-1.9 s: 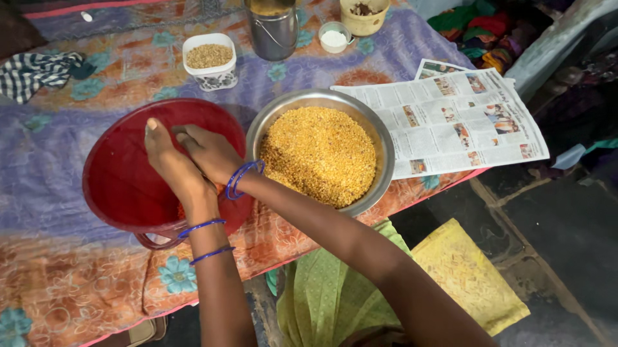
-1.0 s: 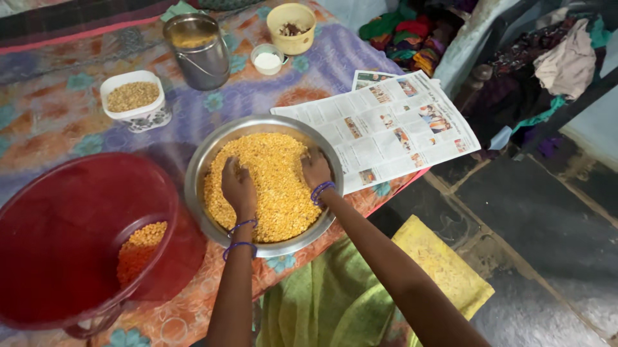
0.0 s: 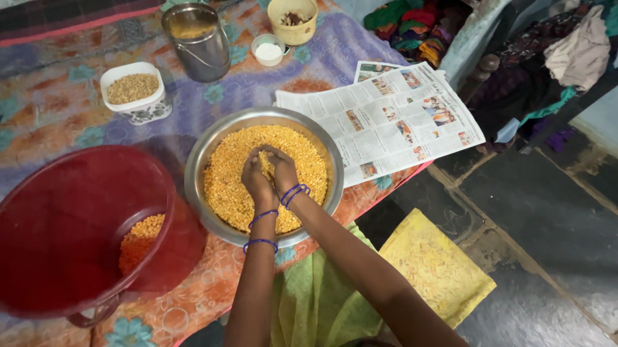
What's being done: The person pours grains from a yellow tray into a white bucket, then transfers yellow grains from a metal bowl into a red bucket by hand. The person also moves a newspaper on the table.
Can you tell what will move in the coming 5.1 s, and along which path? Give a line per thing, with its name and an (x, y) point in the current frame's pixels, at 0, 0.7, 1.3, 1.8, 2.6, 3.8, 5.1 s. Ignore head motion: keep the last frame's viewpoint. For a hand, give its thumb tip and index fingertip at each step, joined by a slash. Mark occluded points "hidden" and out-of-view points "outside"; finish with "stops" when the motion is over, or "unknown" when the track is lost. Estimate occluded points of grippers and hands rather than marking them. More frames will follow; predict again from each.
left hand: (256, 160)/(260, 149) (204, 155)/(216, 140) (69, 185)/(54, 182) (218, 167)/(212, 148) (242, 193)/(232, 180) (262, 161)/(259, 152) (92, 143)/(108, 126)
right hand: (270, 156)/(263, 148) (242, 141)/(227, 131) (106, 195)/(103, 194) (238, 176)/(235, 173) (276, 160)/(273, 150) (263, 163)/(262, 150) (142, 135)/(121, 129)

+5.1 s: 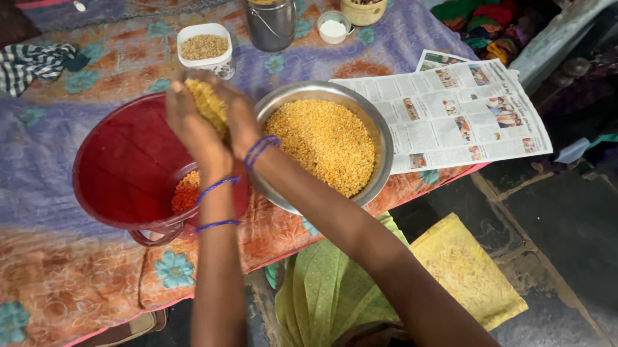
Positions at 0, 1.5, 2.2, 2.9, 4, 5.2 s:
red plastic bucket: (156, 164) (181, 148) stops
left hand: (182, 86)/(193, 74) (108, 138)/(94, 104) (109, 132)/(100, 100) (105, 136)/(96, 103) stops
right hand: (217, 88)/(200, 80) (315, 132)/(320, 127) (276, 97)/(275, 100) (263, 80)/(269, 96) (211, 92)/(211, 106) (293, 126)/(298, 130)

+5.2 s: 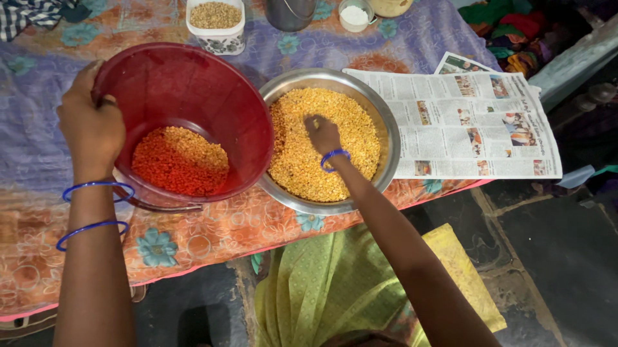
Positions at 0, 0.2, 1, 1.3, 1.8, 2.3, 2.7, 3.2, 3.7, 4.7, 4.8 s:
right hand: (304, 117)/(307, 122) (313, 109)/(312, 120) (219, 87)/(229, 104) (319, 92)/(325, 98) (303, 124)/(311, 126) (312, 82)/(308, 97) (207, 108)/(214, 114) (314, 111)/(328, 118) (298, 140)/(312, 139) (210, 108)/(214, 107) (242, 91)/(240, 88)

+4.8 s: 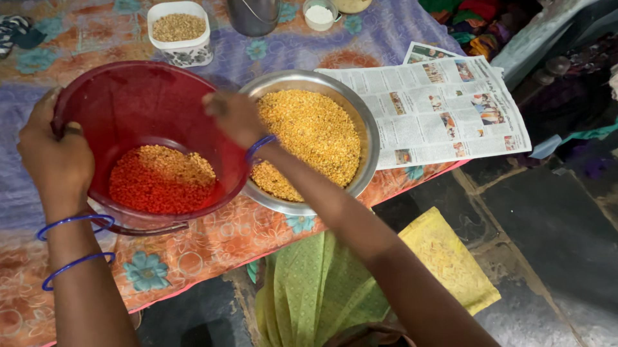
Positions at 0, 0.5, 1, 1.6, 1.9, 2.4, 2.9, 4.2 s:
left hand: (69, 126)/(56, 89) (73, 131)/(60, 93) (70, 131)/(57, 95) (68, 131)/(59, 94) (70, 132)/(58, 95) (73, 129)/(60, 91) (70, 128)/(57, 90) (71, 130)/(55, 106)
right hand: (213, 105)/(211, 102) (317, 99)/(319, 94) (282, 117)/(289, 121) (182, 112)/(194, 128) (210, 110)/(209, 114) (325, 118)/(329, 114) (299, 115)/(303, 124) (336, 135)/(343, 133)

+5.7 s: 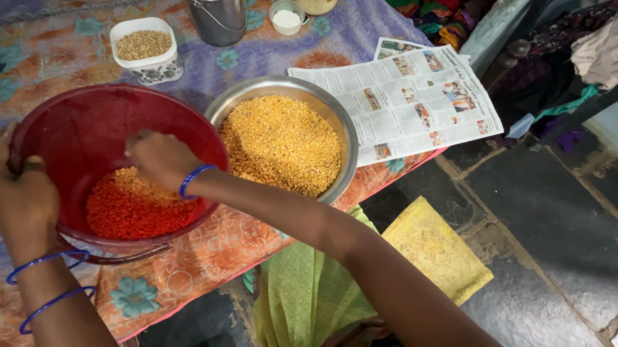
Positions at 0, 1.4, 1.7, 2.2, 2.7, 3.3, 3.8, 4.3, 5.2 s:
right hand: (124, 156)/(134, 151) (268, 130)/(275, 134) (244, 100)/(243, 104) (159, 122)/(160, 119) (279, 118)/(286, 122) (266, 111)/(271, 119) (135, 136)/(149, 139) (292, 120)/(300, 126) (242, 97)/(240, 105)

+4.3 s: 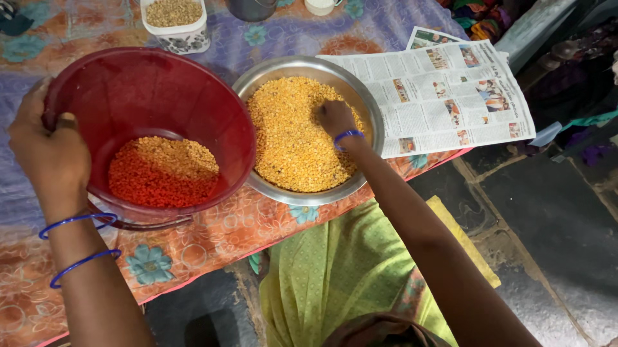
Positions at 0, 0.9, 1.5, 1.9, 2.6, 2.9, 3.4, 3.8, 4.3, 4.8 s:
left hand: (65, 117)/(48, 79) (64, 115)/(46, 77) (65, 119)/(46, 80) (67, 118)/(46, 81) (67, 120)/(50, 81) (64, 119)/(47, 81) (64, 120)/(43, 82) (68, 119)/(49, 82) (64, 116)/(48, 92) (61, 119)/(47, 103)
right hand: (315, 107)/(322, 113) (271, 77)/(268, 85) (235, 65)/(234, 68) (289, 80)/(288, 78) (269, 105)/(272, 102) (277, 128)/(281, 126) (267, 88)/(264, 88) (148, 132)/(161, 132) (281, 117)/(287, 115) (268, 145)/(276, 138)

